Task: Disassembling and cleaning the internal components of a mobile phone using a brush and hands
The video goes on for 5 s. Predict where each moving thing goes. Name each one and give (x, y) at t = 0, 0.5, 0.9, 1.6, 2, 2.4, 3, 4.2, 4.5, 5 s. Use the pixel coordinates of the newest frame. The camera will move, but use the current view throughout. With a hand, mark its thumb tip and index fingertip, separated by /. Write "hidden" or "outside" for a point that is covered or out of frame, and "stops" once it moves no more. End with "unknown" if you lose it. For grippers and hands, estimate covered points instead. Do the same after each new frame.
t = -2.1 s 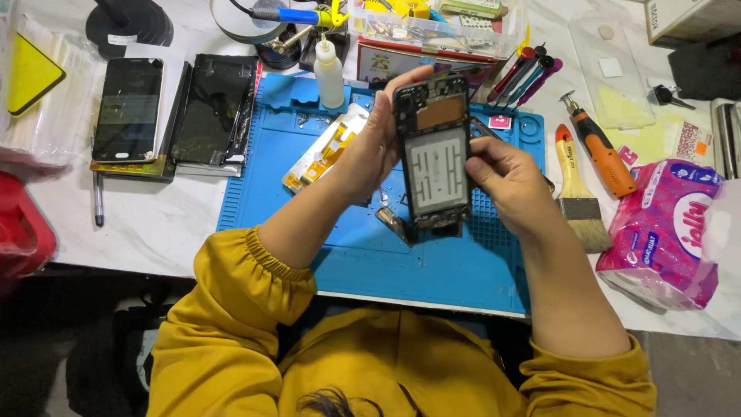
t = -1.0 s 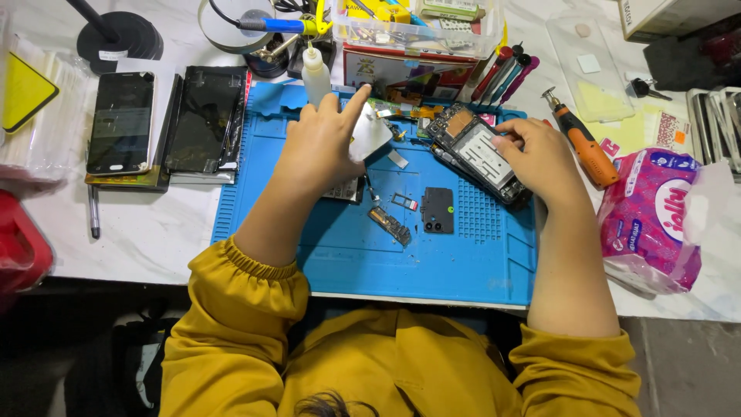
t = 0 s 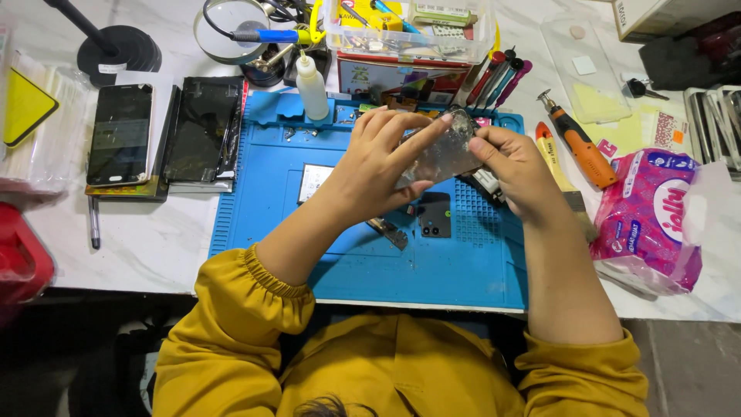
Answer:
phone screen panel with orange flex cable: (438, 151) (461, 119) (460, 116) (453, 133) (415, 187) (388, 136) (300, 87) (379, 170) (384, 198) (287, 117)
white tissue sheet: hidden hidden hidden hidden hidden hidden (679, 276) (362, 252) (361, 248) (347, 204)
left hand: (431, 181)/(447, 119) (398, 138)/(396, 74) (385, 119)/(370, 68) (365, 104)/(393, 87) (416, 163)/(455, 186) (371, 131)/(409, 101) (256, 80)/(325, 43) (377, 160)/(423, 136) (392, 194)/(437, 173) (228, 119)/(323, 106)
right hand: (470, 136)/(465, 147) (526, 111)/(520, 118) (527, 110)/(527, 115) (526, 108)/(517, 119) (472, 136)/(461, 147) (596, 104)/(619, 82) (651, 308)/(677, 302) (426, 229)/(427, 226) (424, 209)/(433, 224) (389, 245)/(390, 226)

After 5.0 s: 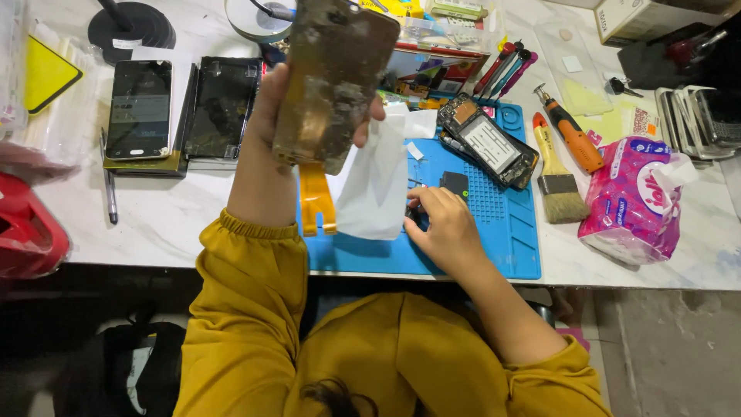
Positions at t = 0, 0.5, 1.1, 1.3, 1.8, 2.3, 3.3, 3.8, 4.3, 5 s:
phone screen panel with orange flex cable: (333, 83) (420, 167) (382, 80) (382, 83) (385, 83) (385, 82) (385, 83) (385, 81) (386, 84) (437, 162)
white tissue sheet: (373, 176) (385, 229) (393, 222) stops
small oblong phone speaker module: (417, 215) (471, 187) (411, 209) (413, 210) (439, 232) (545, 143) (491, 133) (491, 133) (491, 133) hidden
black camera cover plate: (455, 185) (455, 185) (455, 185) (455, 185) (455, 185) (455, 185) (456, 192) (473, 189) (501, 138) (508, 129)
left hand: (282, 81)/(367, 74) (428, 163)/(456, 155) (372, 65)/(409, 62) (375, 66)/(405, 60) (378, 69)/(406, 63) (377, 67)/(406, 62) (377, 65)/(405, 59) (376, 65)/(406, 60) (379, 75)/(408, 56) (425, 217)/(460, 138)
right hand: (405, 220)/(408, 200) (472, 198)/(485, 173) (421, 205)/(425, 200) (424, 205)/(433, 199) (439, 210)/(444, 195) (529, 134)/(546, 134) (449, 218)/(431, 178) (472, 197)/(477, 155) (515, 147)/(536, 120) (488, 162)/(498, 143)

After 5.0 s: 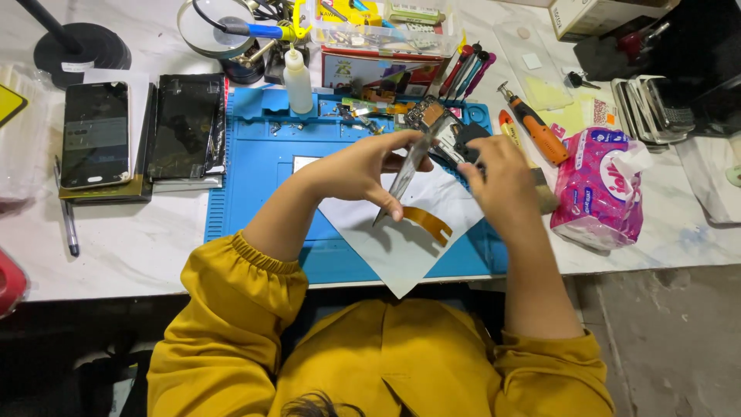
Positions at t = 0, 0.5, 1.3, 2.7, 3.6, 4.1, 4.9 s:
wooden paintbrush with orange tip: (518, 145) (525, 165) (562, 174) (525, 140) hidden hidden (495, 146)
left hand: (401, 225)/(430, 144) (401, 211)/(429, 116) (389, 125)/(428, 104) (381, 119)/(423, 100) (394, 122)/(440, 106) (398, 126)/(434, 100) (394, 129)/(429, 94)
right hand: (461, 164)/(469, 145) (527, 167)/(531, 142) (493, 192)/(548, 166) (441, 162)/(458, 162) (465, 143)/(486, 141) (434, 151)/(455, 147) (465, 149)/(478, 146)

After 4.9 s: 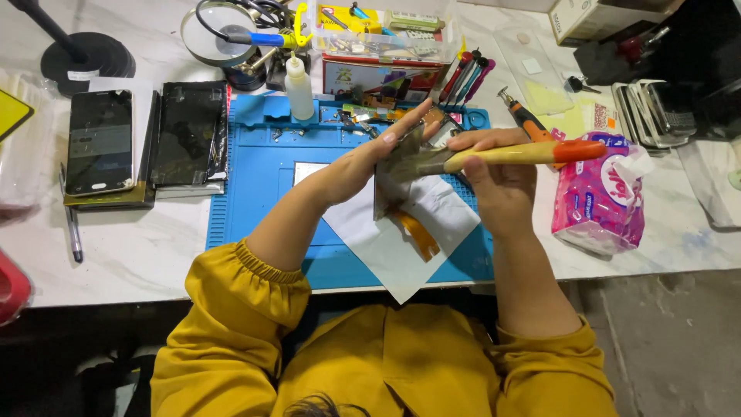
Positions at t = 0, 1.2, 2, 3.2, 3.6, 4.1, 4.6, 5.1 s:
wooden paintbrush with orange tip: (492, 158) (425, 210) (433, 191) (438, 182) (434, 187) (419, 200) (422, 184) (448, 167)
left hand: (395, 135)/(431, 100) (388, 133)/(422, 96) (394, 138)/(430, 100) (377, 129)/(416, 93) (377, 127)/(422, 122) (376, 126)/(422, 123) (372, 120)/(416, 114) (377, 127)/(419, 123)
right hand: (466, 155)/(479, 152) (394, 218)/(410, 202) (413, 197)/(424, 189) (425, 182)/(440, 178) (421, 188)/(433, 185) (400, 200)/(411, 190) (403, 190)/(416, 185) (427, 175)/(436, 166)

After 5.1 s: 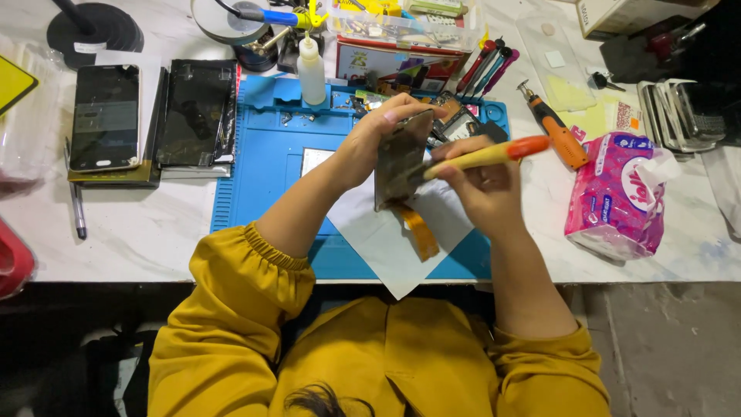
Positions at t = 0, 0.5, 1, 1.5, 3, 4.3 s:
wooden paintbrush with orange tip: (463, 162) (449, 172) (483, 158) (424, 176) (426, 213) (473, 161)
left hand: (392, 116)/(436, 114) (391, 110)/(440, 103) (383, 109)/(423, 93) (391, 120)/(433, 102) (399, 119)/(433, 105) (392, 115)/(438, 111)
right hand: (441, 169)/(450, 160) (418, 181)/(432, 168) (447, 164)/(464, 151) (403, 191)/(417, 180) (390, 212)/(411, 193) (450, 167)/(455, 160)

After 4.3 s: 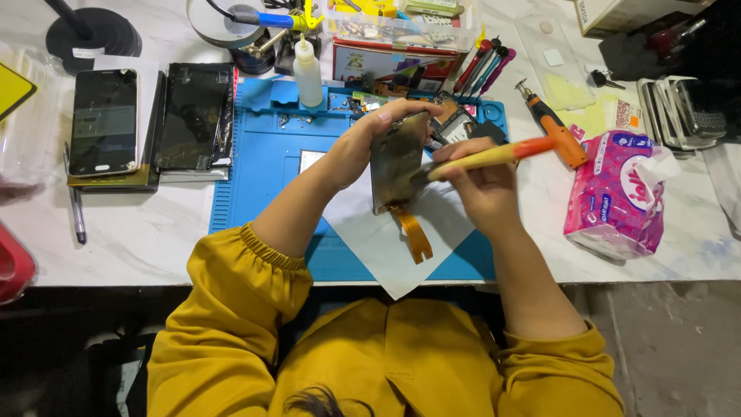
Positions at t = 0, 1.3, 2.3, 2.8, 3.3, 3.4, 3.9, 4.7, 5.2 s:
wooden paintbrush with orange tip: (470, 161) (467, 167) (438, 172) (451, 185) (472, 186) (464, 188) (472, 196) (480, 189) (485, 192)
left hand: (388, 115)/(434, 111) (367, 94)/(415, 92) (374, 100)/(420, 98) (372, 99)/(414, 96) (380, 102)/(423, 96) (386, 110)/(426, 105) (379, 108)/(421, 105) (394, 110)/(438, 104) (388, 109)/(429, 105)
right hand: (447, 167)/(453, 160) (433, 177)/(458, 157) (418, 178)/(433, 168) (416, 190)/(423, 177) (450, 197)/(452, 168) (439, 200)/(443, 170) (432, 198)/(435, 183) (454, 197)/(451, 170) (449, 195)/(441, 180)

